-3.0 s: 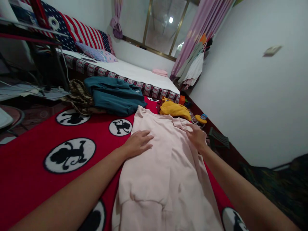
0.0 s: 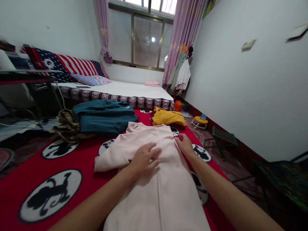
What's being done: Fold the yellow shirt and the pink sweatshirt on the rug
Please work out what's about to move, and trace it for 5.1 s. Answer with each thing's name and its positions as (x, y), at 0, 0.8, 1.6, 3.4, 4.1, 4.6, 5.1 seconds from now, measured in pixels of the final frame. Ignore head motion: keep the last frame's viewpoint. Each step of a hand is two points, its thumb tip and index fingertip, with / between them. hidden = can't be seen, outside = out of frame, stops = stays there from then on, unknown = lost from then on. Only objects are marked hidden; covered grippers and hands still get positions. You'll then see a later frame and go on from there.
pink sweatshirt: (155, 175) (156, 167) (148, 179) (148, 201) (153, 180) (150, 176) (155, 196)
left hand: (158, 160)/(160, 151) (159, 161)/(159, 159) (156, 158)/(157, 157) (162, 159)/(159, 162) (153, 157)/(155, 147) (145, 153)/(149, 152) (143, 151)/(145, 149)
right hand: (175, 139)/(176, 137) (165, 125)/(166, 125) (146, 142)/(145, 135) unknown

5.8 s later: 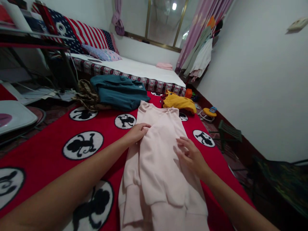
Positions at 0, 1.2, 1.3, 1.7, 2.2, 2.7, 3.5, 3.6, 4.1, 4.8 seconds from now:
pink sweatshirt: (161, 162) (161, 157) (161, 157) (172, 128) (163, 122) (159, 136) (159, 131) (159, 131) (158, 131) (165, 129)
left hand: (149, 129)/(152, 128) (124, 176)/(141, 179) (125, 182)/(140, 186) (142, 122)/(142, 129) (145, 129)/(144, 121) (146, 123)/(142, 114) (154, 120)/(150, 112) (152, 118)/(146, 110) (142, 118)/(135, 116) (164, 129)/(168, 128)
right hand: (177, 152)/(175, 140) (188, 195)/(176, 174) (187, 199)/(175, 184) unknown

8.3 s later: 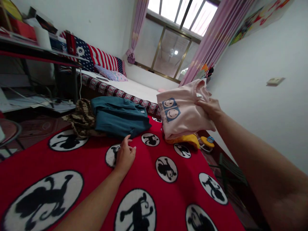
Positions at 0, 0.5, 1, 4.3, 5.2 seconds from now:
pink sweatshirt: (180, 121) (180, 131) (181, 132) (187, 134) (187, 134)
teal garment: (120, 117) (120, 117) (120, 117) (149, 191) (121, 196)
left hand: (134, 147)/(131, 136) (136, 148)/(134, 138) (136, 150)/(140, 144) outside (78, 137)/(78, 135)

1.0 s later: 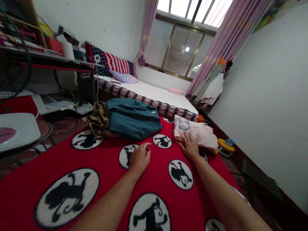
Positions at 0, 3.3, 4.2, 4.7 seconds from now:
pink sweatshirt: (195, 133) (202, 136) stops
teal garment: (133, 119) (166, 200) (137, 203) (144, 216)
right hand: (180, 140)/(180, 133) (132, 223)/(126, 196) outside/(147, 199) (196, 210)/(192, 199)

